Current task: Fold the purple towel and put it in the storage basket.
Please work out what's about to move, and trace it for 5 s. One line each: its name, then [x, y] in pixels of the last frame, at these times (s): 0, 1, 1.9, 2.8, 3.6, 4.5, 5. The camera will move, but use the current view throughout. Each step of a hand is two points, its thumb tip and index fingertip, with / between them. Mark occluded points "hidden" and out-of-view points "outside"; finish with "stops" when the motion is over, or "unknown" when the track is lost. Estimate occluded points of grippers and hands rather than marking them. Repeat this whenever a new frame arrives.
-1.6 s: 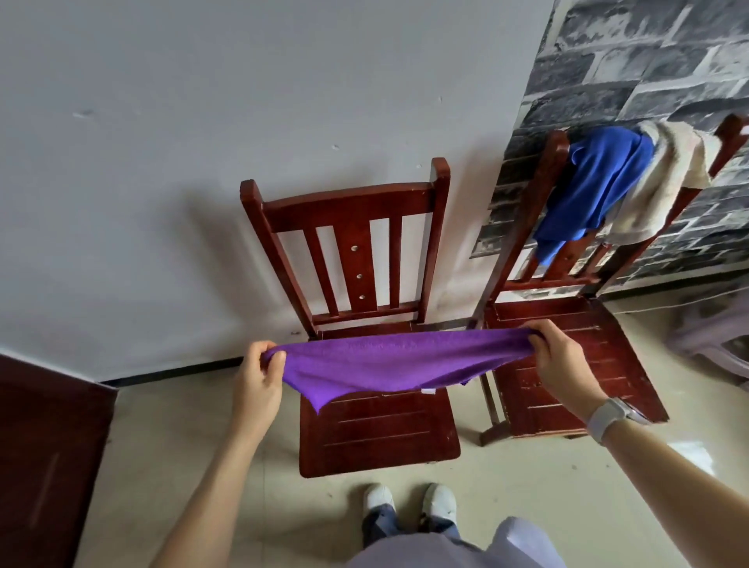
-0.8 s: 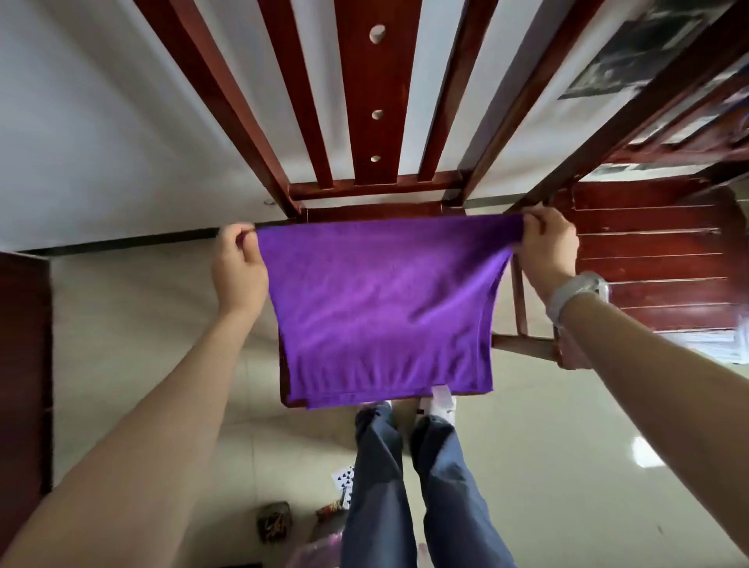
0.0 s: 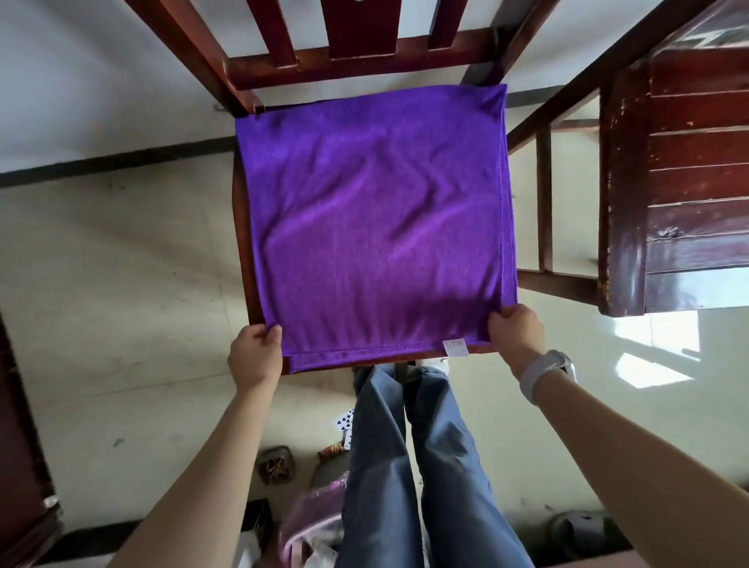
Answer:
purple towel: [380, 228] [387, 223] [392, 228] [475, 382] [479, 544] [382, 266] [377, 260]
left hand: [273, 324]/[266, 327] [301, 352]/[299, 351] [231, 347]/[218, 348] [34, 471]/[37, 445] outside/[168, 555] [202, 144]/[209, 138] [197, 150]/[202, 145]
right hand: [498, 318]/[495, 326] [512, 331]/[510, 335] [580, 310]/[589, 299] outside outside [541, 111]/[533, 113] [544, 114]/[538, 116]

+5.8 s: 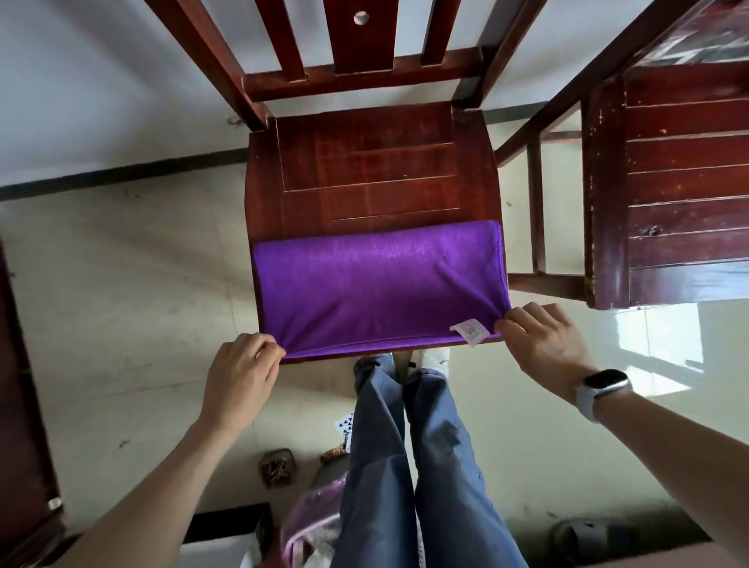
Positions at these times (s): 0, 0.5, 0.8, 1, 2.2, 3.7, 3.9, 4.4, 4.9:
purple towel: [382, 288] [380, 292] [383, 292] [383, 292] [383, 292] [320, 297] stops
left hand: [274, 350]/[277, 353] [276, 360]/[282, 359] [302, 346]/[289, 353] [349, 315]/[342, 295] [319, 288]/[283, 250] [290, 320]/[282, 317] [286, 326]/[280, 316] [264, 339]/[262, 331] [295, 289]/[274, 254]
right hand: [515, 329]/[503, 326] [507, 337]/[493, 334] [494, 340]/[491, 336] [445, 309]/[427, 279] [504, 262]/[510, 237] [320, 239]/[311, 225] [309, 247]/[311, 226] [278, 248]/[275, 226] [339, 300]/[325, 262]

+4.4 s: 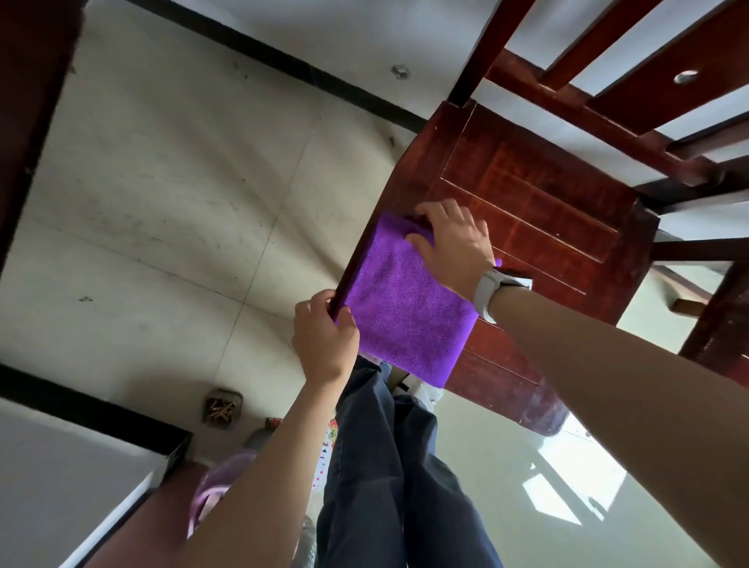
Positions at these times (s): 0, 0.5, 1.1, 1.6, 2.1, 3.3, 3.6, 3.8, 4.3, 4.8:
purple towel: [412, 302] [409, 297] [412, 298] [474, 293] [496, 316] outside outside outside outside outside
left hand: [338, 307]/[336, 296] [395, 277]/[392, 230] [427, 253]/[421, 231] [449, 247]/[423, 226] [487, 282]/[480, 269] outside outside outside outside outside
right hand: [412, 232]/[417, 208] [428, 313]/[435, 268] [440, 338]/[459, 344] [528, 317]/[534, 323] [553, 339]/[562, 335] outside outside outside outside outside

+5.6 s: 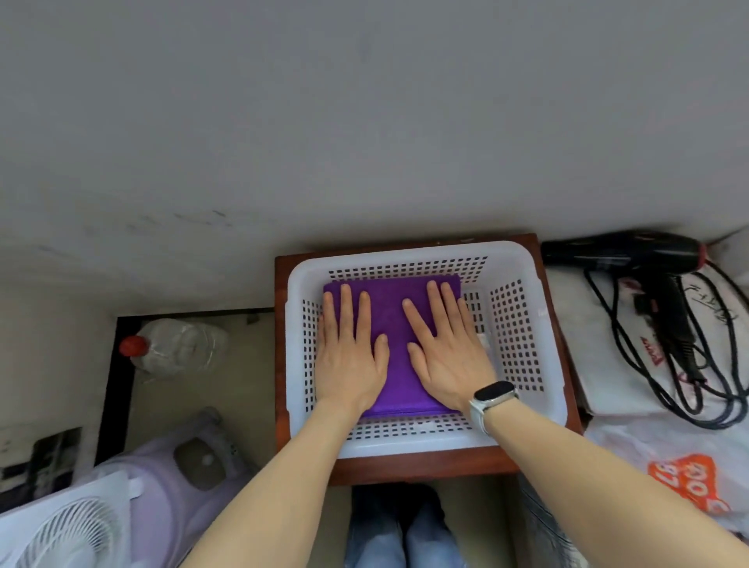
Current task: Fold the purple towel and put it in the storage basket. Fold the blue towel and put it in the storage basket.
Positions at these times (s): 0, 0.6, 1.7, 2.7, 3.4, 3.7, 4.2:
left hand: [382, 333]/[356, 292] [212, 370]/[204, 335] unknown
right hand: [411, 343]/[412, 302] [337, 341]/[319, 321] unknown

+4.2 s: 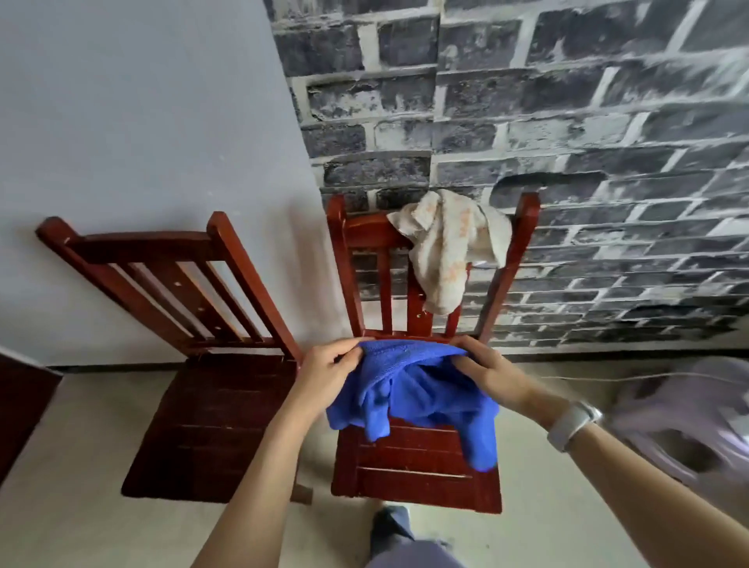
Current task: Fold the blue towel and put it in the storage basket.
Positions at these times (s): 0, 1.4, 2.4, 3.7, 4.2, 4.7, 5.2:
blue towel: [412, 392] [473, 348] [462, 370] [436, 451] [433, 451] [431, 515] [417, 423]
left hand: [357, 348]/[373, 341] [443, 265]/[470, 294] [373, 334]/[386, 312] [350, 423]/[357, 391] [331, 429]/[346, 401] [345, 464]/[336, 472] [358, 358]/[348, 350]
right hand: [451, 359]/[442, 359] [552, 336]/[537, 328] [600, 326]/[591, 304] [550, 428]/[526, 416] [570, 460]/[568, 450] [536, 500]/[544, 510] [504, 385]/[508, 365]

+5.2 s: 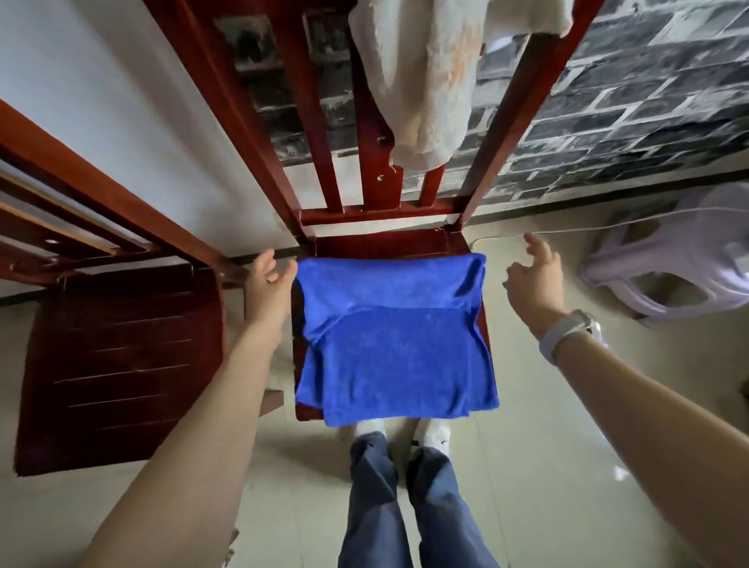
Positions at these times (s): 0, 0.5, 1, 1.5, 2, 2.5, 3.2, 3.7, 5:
blue towel: [394, 337] [393, 323] [391, 321] [397, 328] [398, 334] [400, 332] [420, 344] [417, 413] [416, 498]
left hand: [292, 261]/[276, 249] [308, 385]/[297, 385] [304, 381]/[300, 375] [332, 418]/[335, 413] [330, 416]/[332, 418] [306, 394]/[310, 396] [254, 326]/[253, 337] [249, 368]/[246, 367] [234, 472]/[229, 470]
right hand: [518, 268]/[521, 237] [461, 400]/[466, 405] [488, 384]/[483, 393] [483, 404]/[482, 405] [484, 395]/[483, 400] [512, 369]/[509, 395] [594, 314]/[600, 328] [599, 376]/[596, 360] [614, 474]/[608, 480]

